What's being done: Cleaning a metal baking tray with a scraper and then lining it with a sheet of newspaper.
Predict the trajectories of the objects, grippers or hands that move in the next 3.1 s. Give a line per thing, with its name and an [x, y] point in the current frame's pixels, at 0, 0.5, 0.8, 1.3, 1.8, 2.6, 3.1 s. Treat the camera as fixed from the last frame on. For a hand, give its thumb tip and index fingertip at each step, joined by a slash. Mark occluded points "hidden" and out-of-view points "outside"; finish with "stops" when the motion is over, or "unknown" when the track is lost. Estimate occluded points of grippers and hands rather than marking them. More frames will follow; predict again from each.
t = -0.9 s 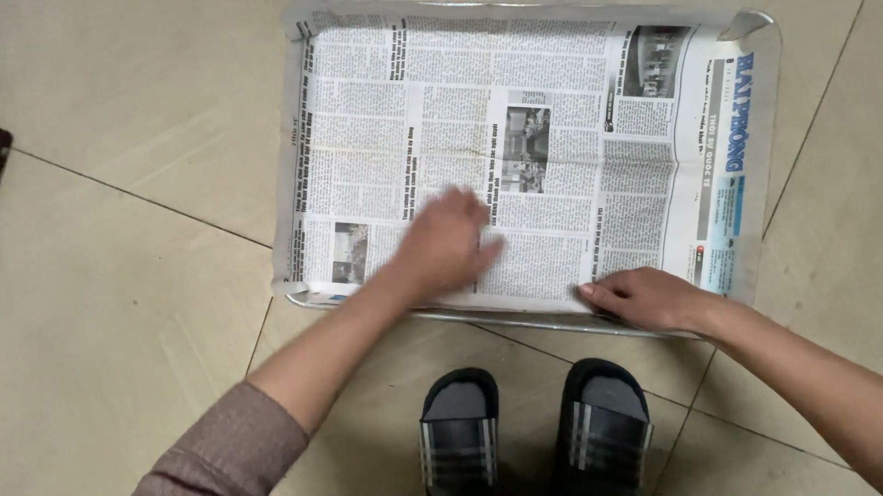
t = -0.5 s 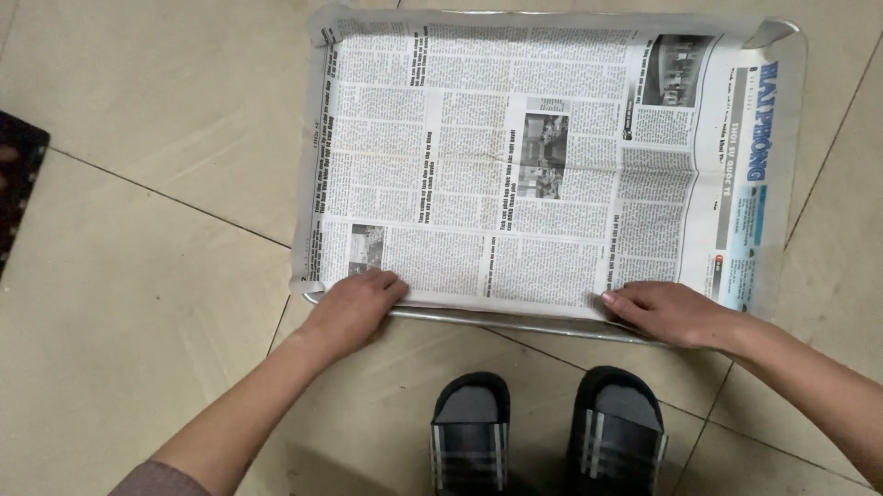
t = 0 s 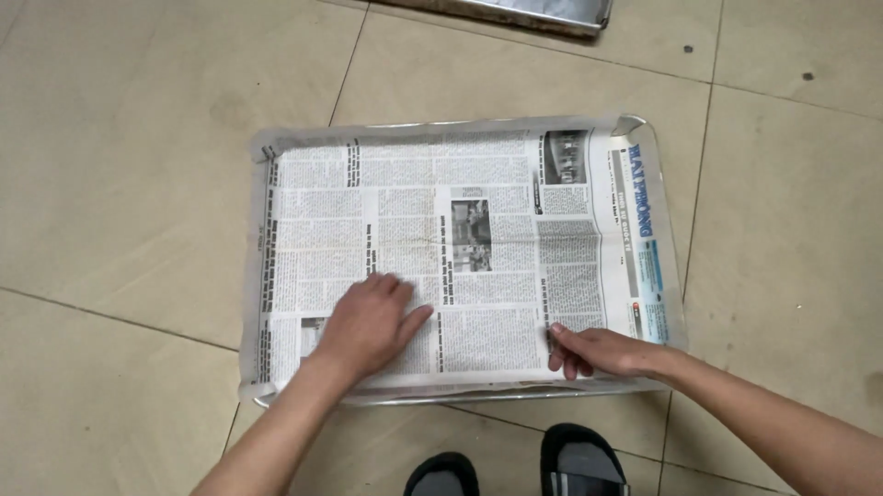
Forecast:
left hand: [431, 316]/[409, 299] [479, 288]/[481, 245] [480, 288]/[485, 242] [506, 276]/[502, 239] [531, 271]/[547, 225] [442, 176]/[444, 148] [320, 165]/[308, 149]
right hand: [554, 322]/[559, 375] [549, 339]/[556, 368] [509, 285]/[495, 250] [548, 270]/[537, 236] [568, 182]/[566, 156] [562, 172]/[562, 143] [561, 170]/[561, 143]

